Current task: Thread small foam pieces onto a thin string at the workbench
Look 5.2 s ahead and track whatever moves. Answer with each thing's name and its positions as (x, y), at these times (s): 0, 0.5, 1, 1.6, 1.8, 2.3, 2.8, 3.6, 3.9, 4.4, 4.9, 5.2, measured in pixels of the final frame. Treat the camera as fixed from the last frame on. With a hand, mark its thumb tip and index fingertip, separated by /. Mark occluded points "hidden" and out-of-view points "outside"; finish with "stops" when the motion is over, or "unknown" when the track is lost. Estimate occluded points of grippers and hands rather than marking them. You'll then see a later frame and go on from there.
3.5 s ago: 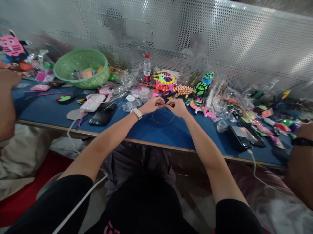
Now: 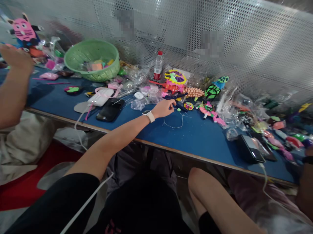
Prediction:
thin white string: (174, 127) (175, 128) (175, 123) (170, 120) (169, 120) (170, 120) (170, 119) (171, 120) stops
left hand: (172, 109)/(175, 107) (172, 109)/(176, 107) (172, 103)/(175, 100) (170, 102)/(173, 98) (170, 100)/(171, 103) (170, 101)/(172, 100) (170, 102)/(173, 102) (172, 100)/(172, 103) (170, 99)/(169, 103) (172, 100)/(172, 101) (171, 101)/(172, 102) (172, 102)/(171, 103)

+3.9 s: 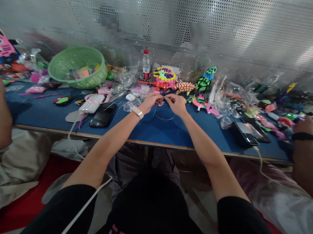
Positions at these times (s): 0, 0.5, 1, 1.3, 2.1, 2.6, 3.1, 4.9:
pink and yellow foam figure: hidden hidden hidden hidden hidden (225, 100) (225, 100) (222, 89)
left hand: (162, 97)/(162, 101) (164, 98)/(164, 99) (163, 99)/(165, 99) (164, 100)/(163, 101) (165, 100)/(165, 100) (165, 97)/(163, 103) (163, 98)/(164, 100) (166, 104)/(165, 103)
right hand: (165, 98)/(163, 99) (165, 97)/(163, 99) (166, 98)/(163, 99) (166, 98)/(163, 99) (168, 98)/(164, 99) (167, 98)/(163, 99) (165, 98)/(162, 99) (218, 89)/(218, 87)

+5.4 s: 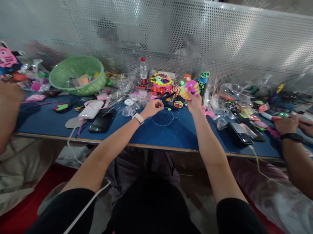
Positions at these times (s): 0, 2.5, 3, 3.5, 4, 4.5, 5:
pink and yellow foam figure: (190, 88) (234, 105) stops
right hand: (186, 91)/(189, 91) (222, 97)/(220, 98) (169, 100)/(170, 102) (161, 104)/(161, 105) stops

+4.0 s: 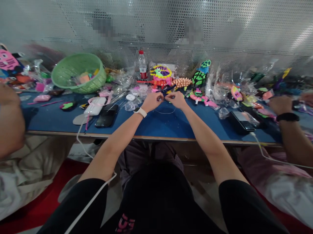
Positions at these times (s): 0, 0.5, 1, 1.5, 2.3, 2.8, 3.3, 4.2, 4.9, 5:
thin white string: (165, 113) (165, 115) (164, 115) (164, 116) (161, 119) (161, 118) (161, 116) (162, 116) (163, 119) (162, 119)

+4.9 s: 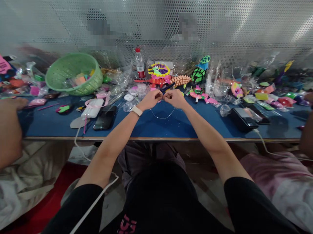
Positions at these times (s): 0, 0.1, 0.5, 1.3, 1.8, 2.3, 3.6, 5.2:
thin white string: (163, 118) (162, 118) (165, 119) (165, 117) (165, 115) (165, 111) (167, 115) (170, 118)
left hand: (160, 98)/(161, 99) (160, 99)/(161, 99) (161, 100)/(162, 101) (162, 99)/(162, 100) (162, 96)/(162, 99) (160, 92)/(161, 97) (161, 100)/(158, 107) unknown
right hand: (164, 99)/(164, 101) (163, 99)/(164, 101) (163, 99)/(164, 101) (164, 99)/(165, 101) (162, 95)/(165, 100) (164, 90)/(164, 95) (166, 99)/(168, 104) (170, 106)/(169, 108)

